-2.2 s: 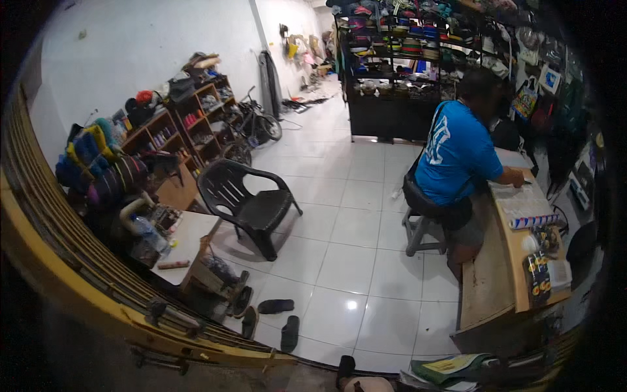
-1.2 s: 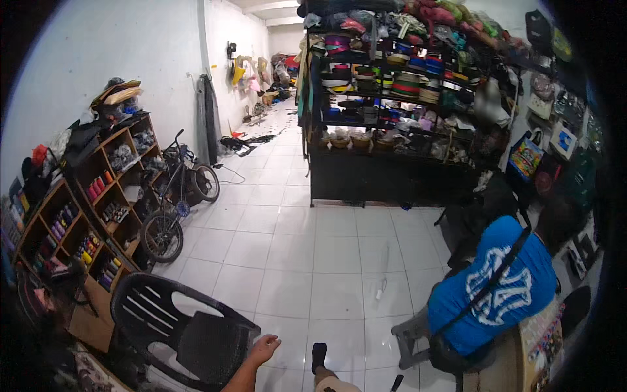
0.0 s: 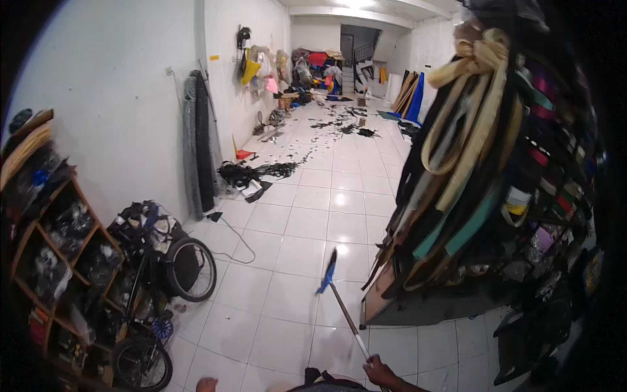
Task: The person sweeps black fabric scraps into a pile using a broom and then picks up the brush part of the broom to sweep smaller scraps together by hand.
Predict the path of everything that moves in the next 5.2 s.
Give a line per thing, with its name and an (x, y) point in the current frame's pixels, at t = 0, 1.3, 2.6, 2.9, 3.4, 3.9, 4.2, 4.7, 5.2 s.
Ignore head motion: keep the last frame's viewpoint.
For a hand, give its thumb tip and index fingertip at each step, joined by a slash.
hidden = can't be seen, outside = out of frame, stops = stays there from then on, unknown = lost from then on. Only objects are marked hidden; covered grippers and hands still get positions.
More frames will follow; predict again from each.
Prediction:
broom with blue head: (345, 312) (367, 173) (399, 144) (400, 135) (401, 127) (382, 118) (373, 117) (403, 120) (396, 121)
black fabric scraps: (348, 127) (348, 127) (348, 127) (348, 127) (382, 115) (371, 119) (359, 117) stops
left hand: (234, 378)/(233, 381) (280, 189)/(278, 193) (346, 118)/(345, 120) (364, 112)/(363, 114) (366, 122)/(366, 123) (383, 118)/(383, 120) (399, 113)/(399, 116) (400, 117)/(400, 119) (413, 117)/(414, 119)
right hand: (381, 366)/(388, 361) (372, 184)/(378, 186) (394, 144)/(397, 146) (404, 135)/(406, 137) (413, 125)/(413, 126) (388, 117)/(389, 119) (380, 120)/(378, 121) (416, 114)/(416, 115) (409, 119)/(407, 120)

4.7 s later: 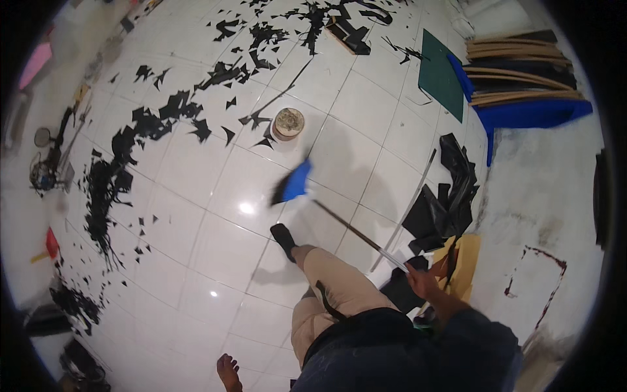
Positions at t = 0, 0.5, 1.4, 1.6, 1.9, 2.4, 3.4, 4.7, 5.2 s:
broom with blue head: (343, 222) (311, 193) (372, 249) (375, 260) (361, 262) (324, 257) (253, 47) (391, 250) (399, 118)
left hand: (229, 357)/(228, 354) (297, 377)/(294, 374) (251, 235)/(215, 236) (241, 238)/(222, 234) (229, 246)/(214, 242) (173, 241)/(169, 240) (111, 151)/(113, 149) (168, 136)/(168, 140) (246, 200)/(237, 198)
right hand: (408, 275)/(408, 262) (371, 235)/(364, 222) (477, 207)/(466, 199) (485, 198)/(476, 192) (482, 186)/(471, 181) (468, 181)/(456, 169) (324, 133)/(329, 130) (391, 309)/(394, 302) (413, 146)/(412, 149)

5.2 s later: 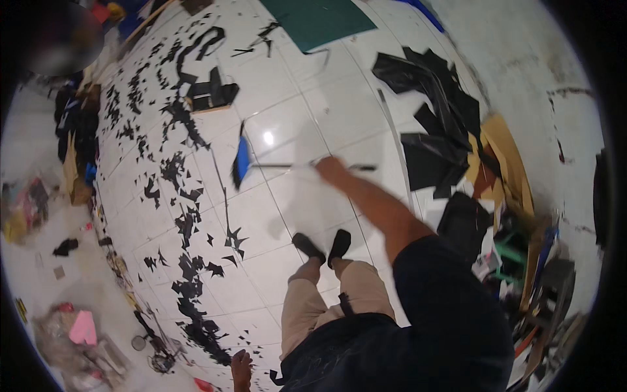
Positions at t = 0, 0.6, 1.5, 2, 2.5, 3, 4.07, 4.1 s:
broom with blue head: (284, 167) (303, 205) (298, 99) (264, 61) (259, 39) (237, 26) outside outside
folded black and tan fabric piece: (211, 94) (211, 94) (211, 94) (205, 97) (161, 123) stops
left hand: (247, 355)/(245, 352) (347, 358)/(352, 356) (294, 287)/(297, 287) (257, 203)/(261, 213) (220, 164)/(227, 173) (238, 68)/(237, 80) (216, 44)/(219, 54) (217, 43)/(220, 53)
right hand: (320, 172)/(324, 171) (376, 179)/(359, 175) (380, 73)/(387, 80) (316, 49)/(312, 49) (318, 9)/(321, 13) (275, 0)/(280, 5) outside outside

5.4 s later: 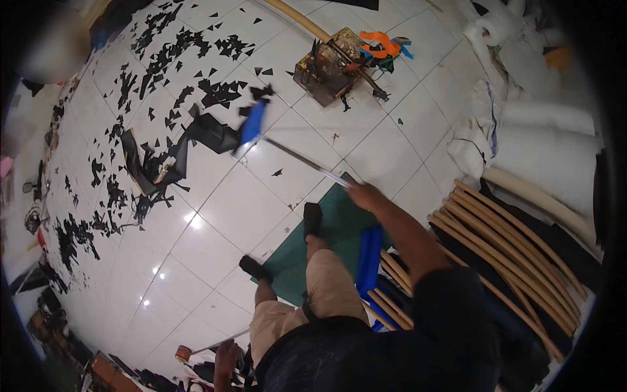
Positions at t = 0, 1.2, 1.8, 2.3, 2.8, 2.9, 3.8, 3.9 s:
broom with blue head: (296, 156) (191, 214) (128, 171) (112, 204) (236, 102) (284, 88) (182, 64) (221, 52)
black fabric scraps: (147, 171) (129, 201) (99, 190) (76, 225) (114, 197) stops
folded black and tan fabric piece: (149, 169) (137, 167) (132, 144) (76, 228) (83, 202) stops
long curled black fabric strip: (211, 132) (155, 154) (141, 131) (91, 191) hidden hidden hidden hidden
left hand: (235, 347)/(234, 344) (261, 374)/(265, 373) (231, 337)/(236, 332) (245, 331)/(251, 328) (222, 310)/(227, 309) (223, 305)/(228, 303) (170, 223)/(178, 226) (194, 237)/(201, 241)
right hand: (348, 190)/(351, 188) (249, 221)/(244, 215) (155, 159)/(156, 155) (140, 187)/(147, 187) (316, 105)/(320, 102) (360, 103)/(362, 98) (248, 55)/(239, 53) (295, 30)/(292, 33)

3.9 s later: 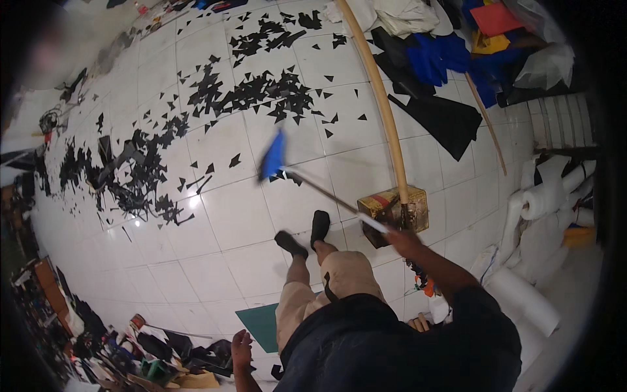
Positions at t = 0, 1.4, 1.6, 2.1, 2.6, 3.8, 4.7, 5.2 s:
broom with blue head: (323, 192) (391, 187) (387, 151) (230, 115) (368, 131) (314, 112) (355, 74) (321, 23)
black fabric scraps: (135, 174) (135, 174) (135, 174) (168, 102) (150, 150) (150, 150) (150, 150) (181, 38)
left hand: (246, 334)/(245, 332) (197, 298)/(197, 295) (204, 271)/(203, 267) (209, 251)/(204, 250) (216, 222)/(216, 223) (216, 233)/(218, 235) (177, 186)/(181, 188) (219, 69)/(216, 79)
right hand: (389, 236)/(385, 228) (411, 241)/(414, 236) (427, 200)/(429, 193) (252, 126)/(253, 121) (413, 189)/(413, 184) (381, 121)/(376, 115) (392, 111)/(395, 113) (363, 40)/(362, 40)

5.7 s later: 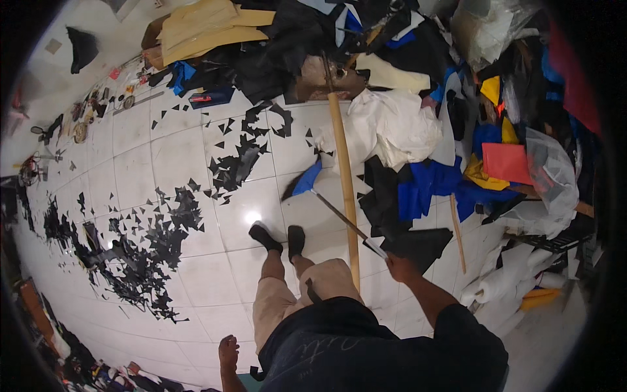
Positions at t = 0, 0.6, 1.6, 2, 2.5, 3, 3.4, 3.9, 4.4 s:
broom with blue head: (338, 214) (281, 186) (325, 152) (351, 132) (258, 137) (276, 184) (352, 213) (298, 212) (248, 217)
black fabric scraps: (147, 250) (147, 250) (147, 250) (147, 250) (153, 226) (157, 225) (154, 250) (154, 250) (141, 259)
left hand: (234, 339)/(232, 337) (173, 274)/(176, 271) (193, 277)/(196, 274) (246, 339)/(249, 339) (283, 310)/(279, 311) (283, 324)/(280, 322) (241, 345)/(240, 342) (245, 347)/(244, 344) (323, 357)/(329, 357)
right hand: (388, 259)/(388, 253) (355, 232)/(355, 223) (381, 180)/(382, 172) (399, 137)/(399, 135) (301, 135)/(303, 136) (346, 194)/(337, 188) (401, 249)/(400, 246) (363, 227)/(361, 221) (299, 213)/(290, 204)

